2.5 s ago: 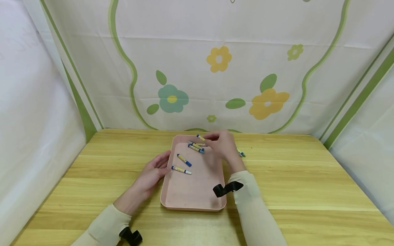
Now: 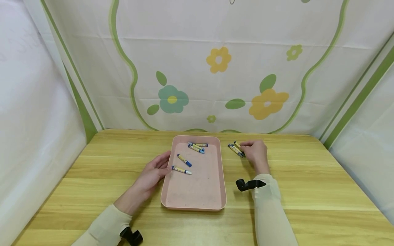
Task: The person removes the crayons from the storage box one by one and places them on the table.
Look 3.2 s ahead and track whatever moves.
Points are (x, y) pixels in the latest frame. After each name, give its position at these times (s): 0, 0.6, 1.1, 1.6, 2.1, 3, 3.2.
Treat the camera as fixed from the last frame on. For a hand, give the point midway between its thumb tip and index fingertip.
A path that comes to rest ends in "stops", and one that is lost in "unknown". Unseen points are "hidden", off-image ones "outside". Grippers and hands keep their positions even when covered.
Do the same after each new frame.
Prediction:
right hand: (241, 146) (241, 146) (241, 145) (238, 138) (232, 134) (214, 131) (211, 131)

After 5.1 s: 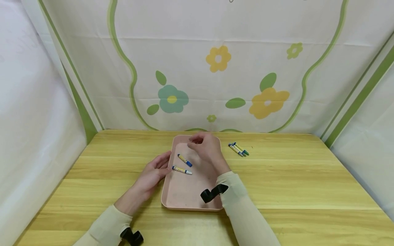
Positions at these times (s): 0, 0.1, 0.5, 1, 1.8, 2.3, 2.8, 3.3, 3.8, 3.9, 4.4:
blue crayon with yellow wrapper: (185, 161) (185, 161) (185, 161) (185, 161) (184, 160) (184, 160) (184, 159) (184, 156) (185, 152) (184, 151) (189, 146)

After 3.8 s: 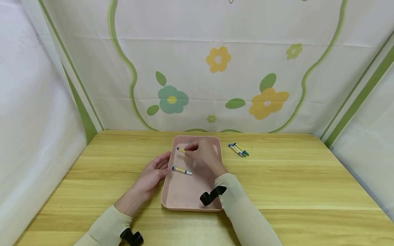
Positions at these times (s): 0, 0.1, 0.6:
right hand: (183, 153) (183, 152) (189, 148)

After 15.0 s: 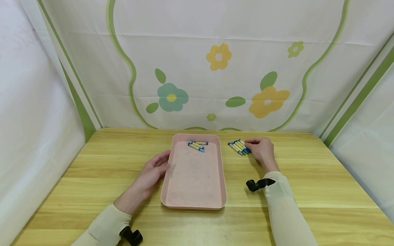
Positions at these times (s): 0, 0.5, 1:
right hand: (246, 143) (245, 139) (240, 132)

